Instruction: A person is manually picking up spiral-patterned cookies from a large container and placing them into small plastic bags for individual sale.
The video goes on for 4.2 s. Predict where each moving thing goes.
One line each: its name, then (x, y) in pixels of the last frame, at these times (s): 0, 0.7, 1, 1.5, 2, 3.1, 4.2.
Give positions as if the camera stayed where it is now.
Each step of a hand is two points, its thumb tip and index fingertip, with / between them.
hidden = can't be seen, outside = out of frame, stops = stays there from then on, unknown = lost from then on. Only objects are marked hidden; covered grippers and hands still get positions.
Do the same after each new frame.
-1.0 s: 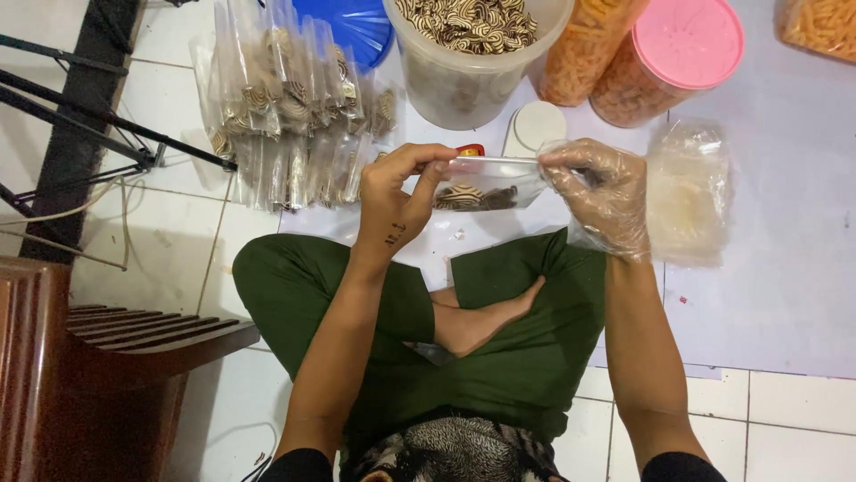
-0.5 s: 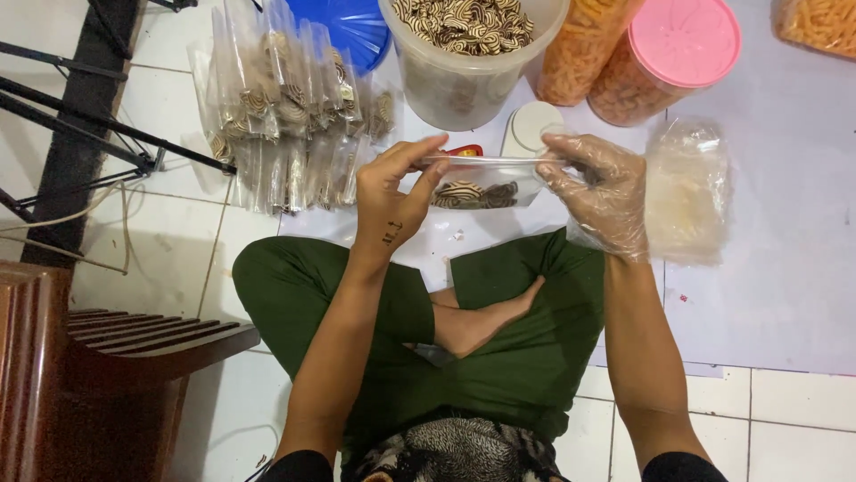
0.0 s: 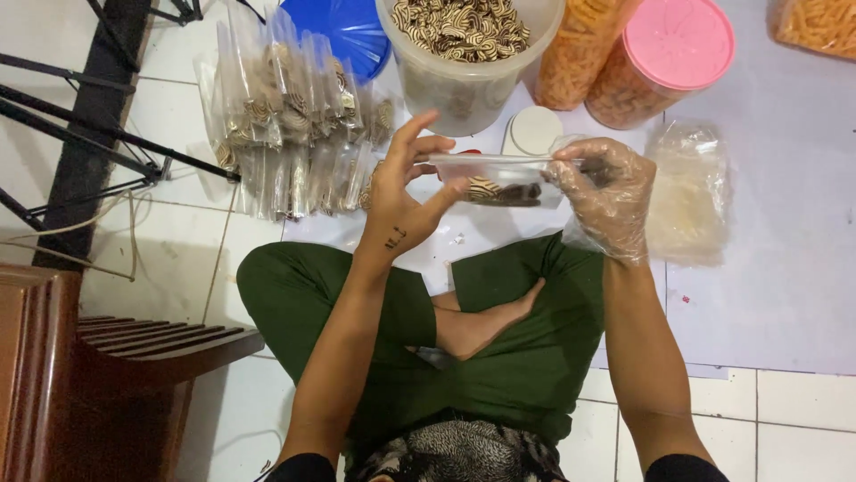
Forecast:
small clear bag of spiral cookies: (494, 182) (531, 178) (526, 189) (525, 209) (524, 206) (521, 247) (523, 234)
left hand: (468, 177)/(439, 119) (468, 185)/(479, 187) (510, 192)/(479, 112) (506, 178)/(511, 169) (486, 193)/(510, 183) (499, 227)/(510, 223) (398, 275)/(375, 280)
right hand: (549, 162)/(560, 153) (595, 143)/(607, 142) (588, 162)/(599, 157) (581, 190)/(590, 182) (579, 212)/(581, 196) (541, 227)/(531, 231) (550, 221)/(543, 216)

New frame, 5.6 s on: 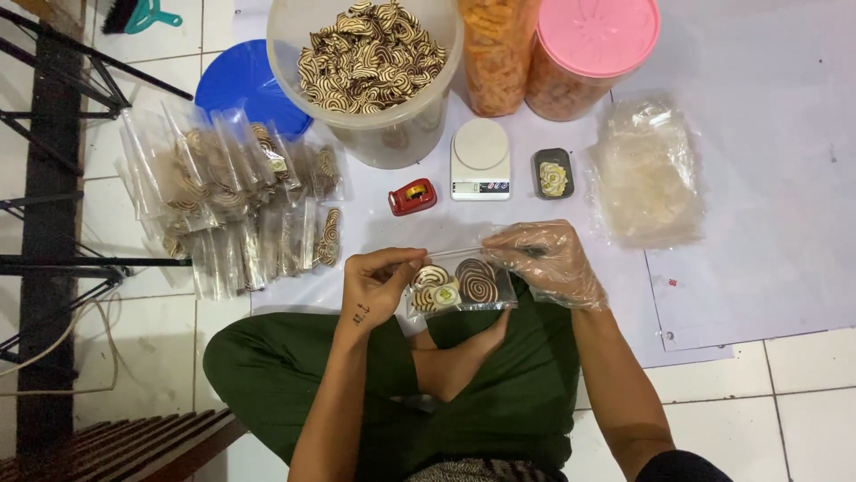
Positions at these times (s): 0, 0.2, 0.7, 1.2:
small clear bag of spiral cookies: (459, 281) (456, 282) (440, 303) (463, 316)
left hand: (416, 262)/(426, 253) (409, 265)/(420, 257) (398, 290)/(403, 278) (445, 296)/(452, 290)
right hand: (492, 254)/(489, 246) (492, 254)/(488, 245) (482, 274)/(473, 269) (471, 311)/(462, 299)

